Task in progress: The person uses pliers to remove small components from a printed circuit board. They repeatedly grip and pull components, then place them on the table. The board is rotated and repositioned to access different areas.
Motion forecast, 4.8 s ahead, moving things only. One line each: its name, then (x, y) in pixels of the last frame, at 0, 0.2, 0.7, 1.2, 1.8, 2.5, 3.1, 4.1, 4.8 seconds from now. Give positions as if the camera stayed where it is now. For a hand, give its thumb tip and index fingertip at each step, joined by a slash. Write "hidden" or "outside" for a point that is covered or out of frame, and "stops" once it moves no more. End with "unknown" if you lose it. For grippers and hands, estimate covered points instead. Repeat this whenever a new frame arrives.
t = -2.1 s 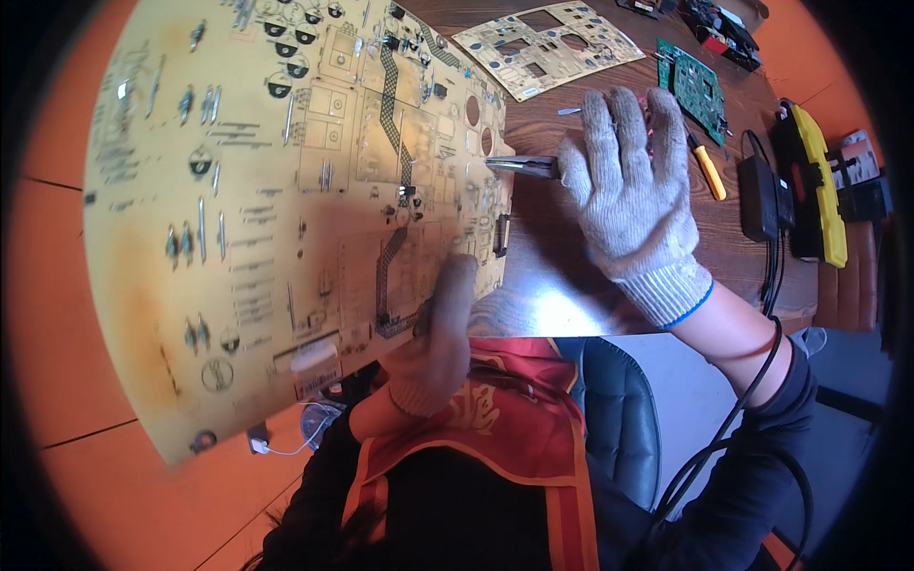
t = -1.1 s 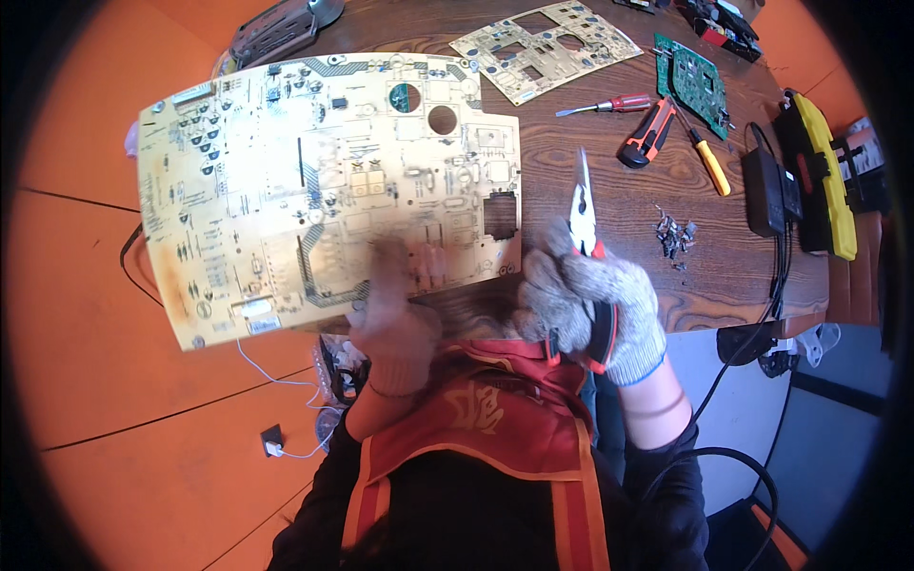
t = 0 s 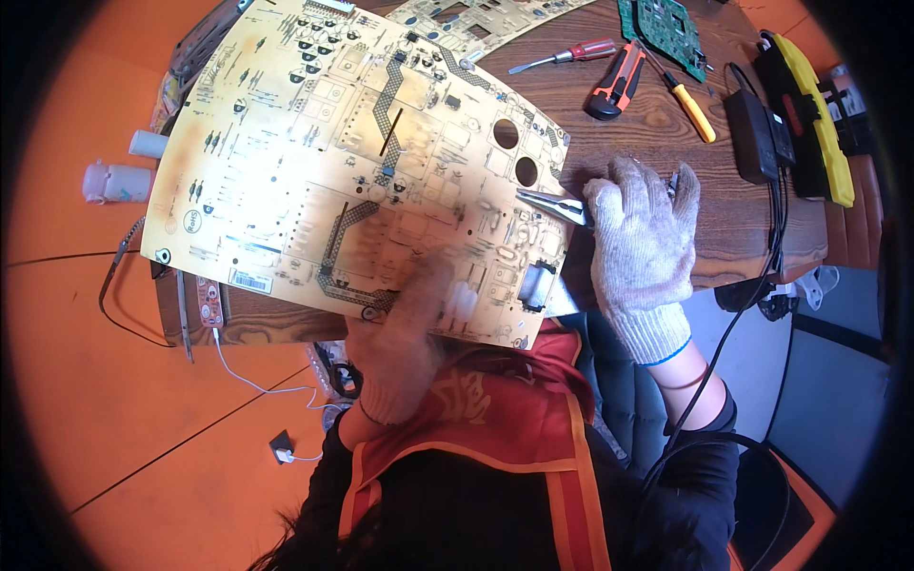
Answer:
large yellow circuit board with two round holes: (364, 183) (368, 183) (363, 184) (374, 190) (375, 192) (383, 191) (377, 185) stops
red-handled needle-nose pliers: (586, 214) (593, 206) (614, 193) (619, 180) (625, 208) (674, 204) (656, 191) (589, 200) (589, 254)
left hand: (439, 269)/(411, 228) (429, 261)/(412, 229) (415, 263)/(417, 231) (427, 263)/(412, 230) (422, 266)/(429, 230) (417, 262)/(429, 241) (408, 255)/(414, 237) (407, 272)/(400, 253) (391, 280)/(408, 264)
right hand: (613, 211)/(606, 186) (608, 200)/(612, 179) (623, 202)/(616, 182) (633, 203)/(630, 177) (633, 211)/(627, 185) (636, 208)/(644, 175) (624, 207)/(624, 187) (606, 207)/(604, 168) (584, 289)/(583, 267)

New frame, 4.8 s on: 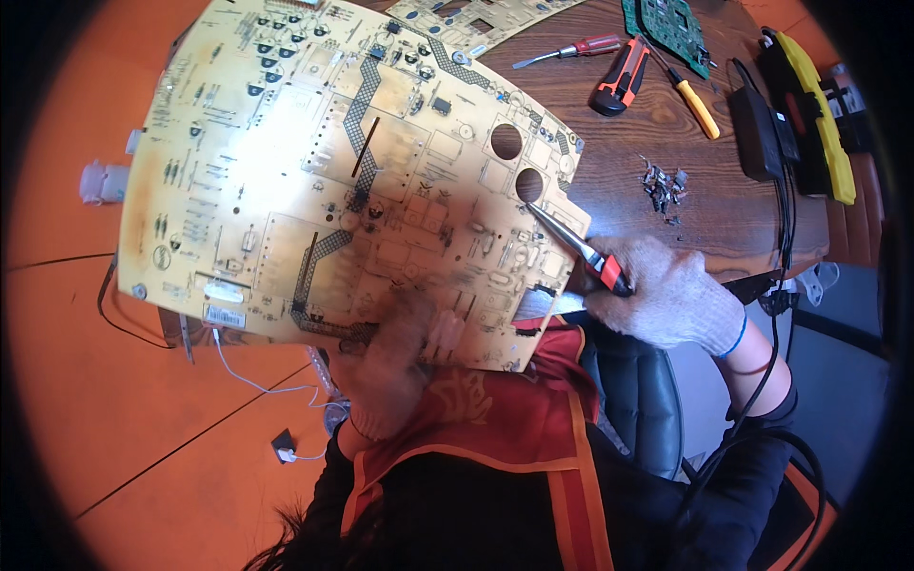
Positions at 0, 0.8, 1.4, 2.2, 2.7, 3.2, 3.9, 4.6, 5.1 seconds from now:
large yellow circuit board with two round holes: (357, 193) (361, 191) (382, 194) (391, 194) (382, 192) (386, 182) (412, 202) (429, 202) (441, 211)
red-handled needle-nose pliers: (600, 264) (656, 252) (623, 243) (621, 243) (603, 255) (626, 275) (669, 229) (653, 148) (642, 156)
left hand: (383, 300)/(401, 280) (392, 276)/(402, 246) (404, 292)/(415, 281) (448, 290)/(434, 257) (443, 301)/(430, 275) (418, 279)/(409, 251) (399, 307)/(403, 253) (403, 311)/(403, 262) (404, 323)/(414, 259)
right hand: (596, 302)/(593, 278) (644, 296)/(619, 270) (643, 260)/(643, 208) (638, 258)/(637, 208) (612, 270)/(616, 241) (619, 335)/(609, 322) (642, 244)/(645, 197) (672, 164)/(654, 105) (664, 159)/(653, 118)

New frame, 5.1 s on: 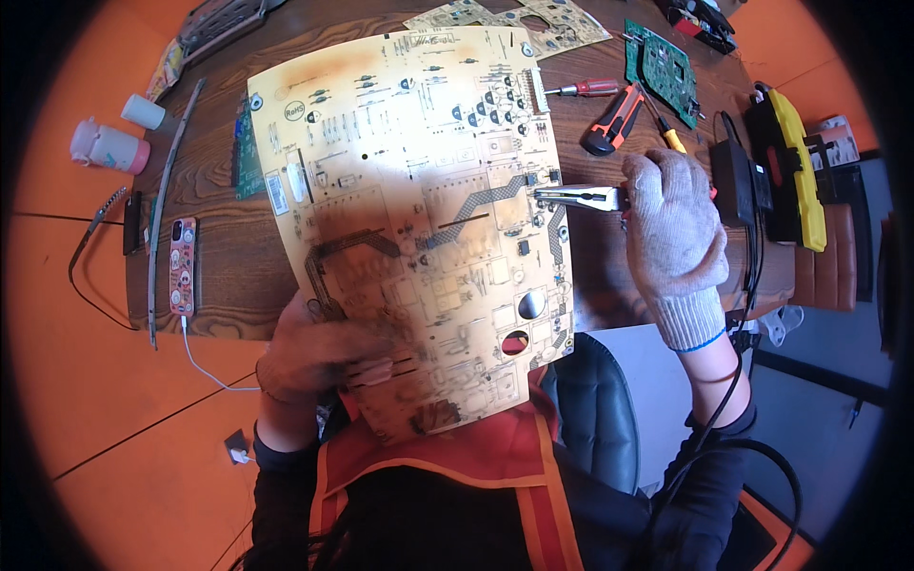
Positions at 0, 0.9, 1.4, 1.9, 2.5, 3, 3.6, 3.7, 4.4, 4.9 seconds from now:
red-handled needle-nose pliers: (618, 198) (637, 249) (639, 260) (594, 271) (569, 225) (563, 211) (560, 219) (559, 224) (645, 192) (620, 220)
left hand: (375, 334)/(390, 274) (375, 320)/(380, 285) (385, 298)/(392, 258) (386, 254)/(382, 262) (383, 252)/(374, 264) (383, 255)/(367, 252) (378, 254)/(369, 258) (383, 252)/(372, 255) (382, 254)/(376, 264) (383, 255)/(378, 263)
right hand: (639, 203)/(635, 164) (617, 276)/(621, 252) (595, 282)/(591, 265) (589, 288)/(581, 247) (581, 233)/(585, 204) (590, 217)/(590, 186) (597, 253)/(571, 227) (593, 258)/(566, 246) (617, 221)/(601, 191) (583, 240)/(582, 209)

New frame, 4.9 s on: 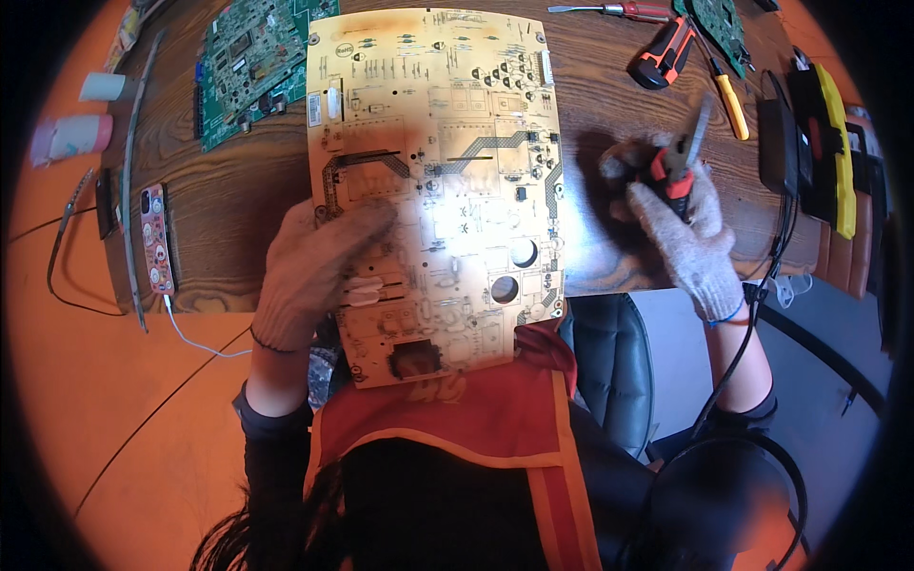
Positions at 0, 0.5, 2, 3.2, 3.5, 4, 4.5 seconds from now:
red-handled needle-nose pliers: (676, 171) (625, 165) (603, 149) (649, 145) (671, 149) (628, 180) (637, 189)
left hand: (384, 202)/(378, 208) (385, 202)/(374, 209) (381, 209)/(379, 211) (385, 204)/(383, 200) (393, 209)/(396, 208) (399, 215)/(385, 211) (378, 225)/(332, 139)
right hand: (632, 189)/(629, 150) (647, 175)/(643, 135) (622, 193)/(637, 176) (671, 166)/(661, 116) (685, 168)/(674, 109) (647, 177)/(620, 123) (654, 189)/(628, 139)

